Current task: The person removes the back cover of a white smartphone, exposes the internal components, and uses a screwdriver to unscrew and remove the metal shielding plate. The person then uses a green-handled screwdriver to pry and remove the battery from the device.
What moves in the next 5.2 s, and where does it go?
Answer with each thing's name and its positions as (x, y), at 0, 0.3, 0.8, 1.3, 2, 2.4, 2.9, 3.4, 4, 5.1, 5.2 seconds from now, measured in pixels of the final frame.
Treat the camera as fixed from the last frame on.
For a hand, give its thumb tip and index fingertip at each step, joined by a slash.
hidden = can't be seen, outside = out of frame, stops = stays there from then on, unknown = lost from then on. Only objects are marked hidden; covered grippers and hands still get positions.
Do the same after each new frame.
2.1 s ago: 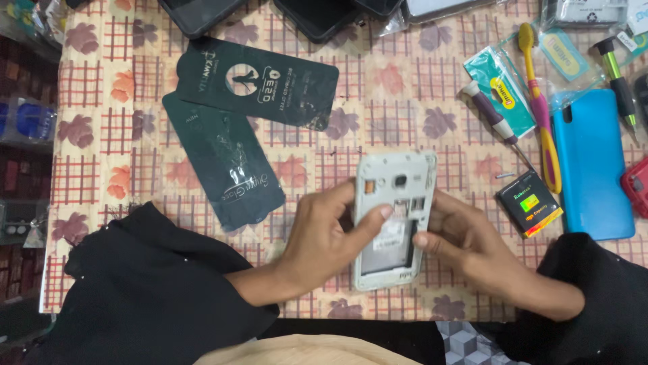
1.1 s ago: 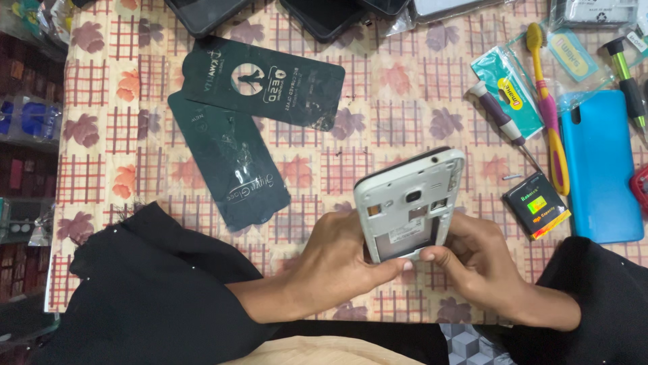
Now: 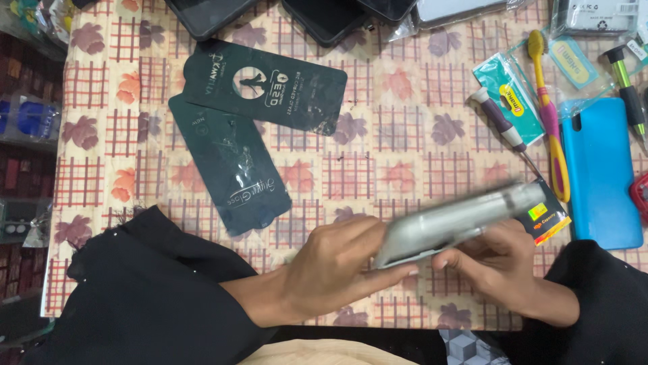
white phone rear frame: (456, 225) (424, 201) (404, 183) (430, 213) (394, 237) (421, 228) (462, 211) (482, 274) (436, 208) (401, 227) (409, 234)
phone body with screen and circuit board: (456, 219) (419, 216) (405, 200) (425, 227) (396, 247) (419, 241) (457, 211) (474, 258) (425, 221) (401, 219) (412, 220)
left hand: (409, 275)/(403, 237) (413, 276)/(406, 246) (411, 260)/(406, 237) (407, 291)/(402, 250) (398, 224)/(393, 217) (413, 270)/(406, 233) (419, 291)/(428, 215) (401, 274)/(406, 245) (406, 275)/(405, 251) (384, 235)/(388, 209) (397, 245)/(397, 222)
right hand: (437, 248)/(441, 233) (437, 252)/(430, 227) (449, 239)/(429, 222) (455, 223)/(437, 203) (426, 252)/(410, 236) (433, 240)/(423, 216) (457, 235)/(453, 206) (448, 278)/(449, 240) (454, 250)/(444, 216) (453, 249)/(459, 219) (469, 230)/(477, 211)

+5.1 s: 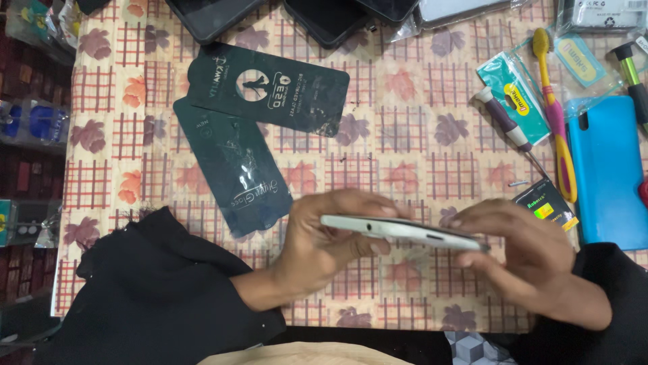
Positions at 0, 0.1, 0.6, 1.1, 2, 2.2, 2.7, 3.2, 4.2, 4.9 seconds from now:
white phone rear frame: (403, 233) (411, 240) (435, 271) (419, 277) (431, 264) (449, 283) (462, 295) (436, 267) (430, 212) (427, 214)
phone body with screen and circuit board: (403, 225) (414, 226) (430, 242) (424, 247) (429, 253) (437, 256) (447, 268) (425, 265) (421, 229) (422, 224)
left hand: (385, 241)/(388, 216) (398, 252)/(397, 229) (414, 271)/(424, 258) (416, 283)/(410, 257) (406, 282)/(381, 262) (395, 272)/(367, 275) (400, 288)/(382, 285) (419, 326)/(428, 242) (408, 231)/(406, 174) (386, 226)/(370, 172)
right hand: (458, 255)/(463, 225) (473, 236)/(481, 216) (472, 253)/(466, 247) (435, 273)/(435, 255) (457, 276)/(461, 236) (516, 281)/(490, 246) (515, 285)/(503, 271) (492, 204)/(480, 174) (454, 258)/(447, 208) (427, 268)/(453, 213)

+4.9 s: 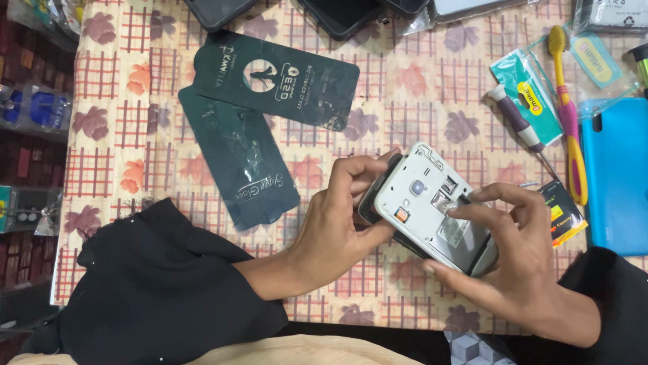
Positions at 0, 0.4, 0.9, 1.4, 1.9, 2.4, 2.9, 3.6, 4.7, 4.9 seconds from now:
white phone rear frame: (435, 211) (443, 205) (446, 215) (433, 238) (431, 210) (434, 216) (424, 205) (427, 200) (466, 178) (483, 167)
phone body with screen and circuit board: (430, 221) (438, 215) (436, 205) (440, 203) (429, 208) (436, 223) (429, 212) (432, 211) (425, 198) (423, 195)
left hand: (394, 222)/(380, 166) (398, 227)/(400, 199) (394, 217)/(408, 189) (377, 224)/(388, 212) (377, 216)/(393, 182) (395, 221)/(392, 162) (391, 211)/(375, 166) (389, 201)/(371, 148) (373, 159)/(388, 143) (376, 163)/(389, 147)
right hand: (433, 265)/(462, 210) (433, 250)/(474, 205) (426, 262)/(465, 242) (420, 277)/(431, 292) (455, 236)/(463, 229) (451, 231)/(455, 197) (435, 213)/(455, 190) (437, 205)/(454, 175) (476, 178)/(466, 158) (494, 164)/(487, 142)

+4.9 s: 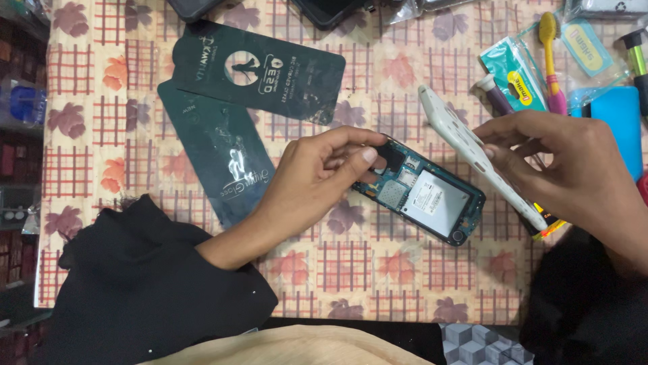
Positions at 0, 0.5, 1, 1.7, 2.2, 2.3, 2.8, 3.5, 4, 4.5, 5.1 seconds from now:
white phone rear frame: (479, 160) (479, 182) (487, 217) (477, 230) (473, 241) (469, 236) (500, 136) (487, 127) (483, 126) (518, 123) (499, 134)
phone body with screen and circuit board: (417, 190) (422, 194) (408, 176) (408, 176) (408, 176) (408, 176) (426, 195) (418, 206) (414, 206) (413, 218) (416, 218)
left hand: (369, 158)/(383, 140) (381, 187)/(380, 151) (413, 214)/(402, 182) (398, 208)/(404, 171) (387, 210)/(400, 188) (404, 213)/(408, 176) (411, 274)/(447, 195) (392, 277)/(421, 256) (400, 282)/(431, 249) (386, 190)/(387, 171) (389, 168)/(392, 159)
right hand: (490, 157)/(483, 134) (480, 186)/(461, 164) (472, 227)/(463, 223) (454, 250)/(457, 245) (510, 254)/(444, 207) (499, 261)/(451, 196) (492, 175)/(515, 103) (477, 172)/(515, 89) (471, 174)/(508, 90) (499, 158)/(574, 61) (487, 169)/(552, 66)

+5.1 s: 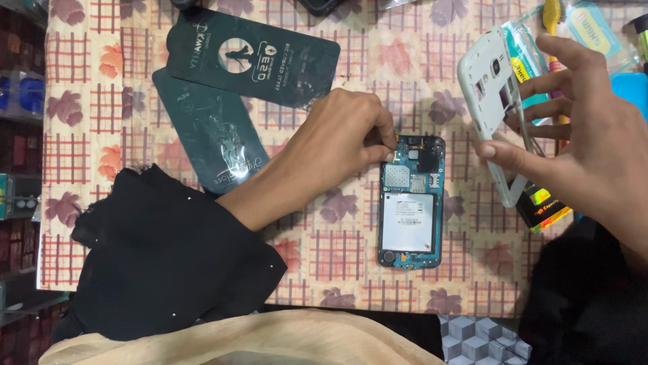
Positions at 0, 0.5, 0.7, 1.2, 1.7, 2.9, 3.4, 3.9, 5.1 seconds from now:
white phone rear frame: (496, 114) (482, 145) (476, 156) (471, 162) (466, 168) (419, 200) (418, 199) (417, 199) (431, 222)
phone body with screen and circuit board: (411, 201) (410, 202) (410, 203) (411, 205) (412, 203) (411, 209) (411, 206) (413, 209) (424, 232)
left hand: (385, 151)/(388, 142) (384, 159)/(385, 151) (389, 157)/(387, 150) (383, 159)/(393, 136) (385, 157)/(397, 134) (385, 145)/(393, 123) (393, 145)/(396, 128) (405, 177)/(389, 128) (424, 200)/(406, 153)
right hand: (484, 151)/(551, 41) (464, 179)/(509, 78) (459, 188)/(501, 95) (455, 193)/(499, 103) (447, 193)/(493, 99) (436, 212)/(438, 146) (441, 214)/(440, 144) (438, 207)/(459, 132) (459, 188)/(450, 177)

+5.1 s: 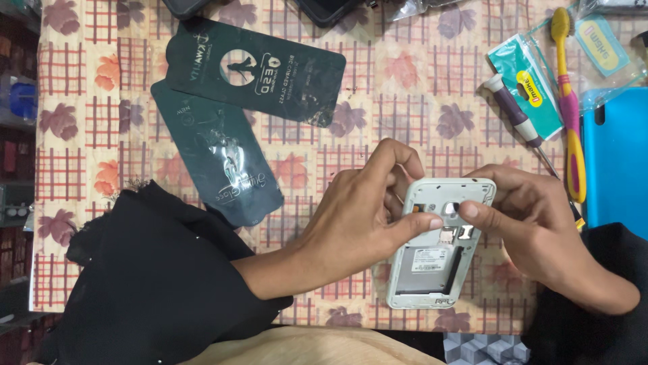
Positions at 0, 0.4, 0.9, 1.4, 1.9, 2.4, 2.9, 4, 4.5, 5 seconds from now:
white phone rear frame: (438, 243) (440, 242) (439, 246) (438, 244) (438, 243) (432, 234) (429, 236) (423, 212) (430, 221) (435, 224)
phone body with screen and circuit board: (431, 255) (433, 254) (433, 258) (432, 256) (432, 255) (427, 246) (424, 248) (417, 225) (425, 234) (430, 237)
left hand: (433, 223)/(413, 173) (432, 200)/(438, 188) (427, 215)/(437, 193) (421, 202)/(434, 192) (420, 202)/(430, 190) (404, 174)/(426, 160) (407, 183)/(422, 160) (405, 167)/(411, 142) (416, 187)/(425, 159) (418, 190)/(426, 170)
right hand: (466, 207)/(457, 195) (475, 211)/(454, 194) (469, 211)/(454, 191) (468, 209)/(455, 195) (475, 193)/(449, 198) (457, 217)/(451, 173) (443, 216)/(438, 158) (462, 192)/(448, 164) (455, 193)/(462, 147) (458, 187)/(448, 166)

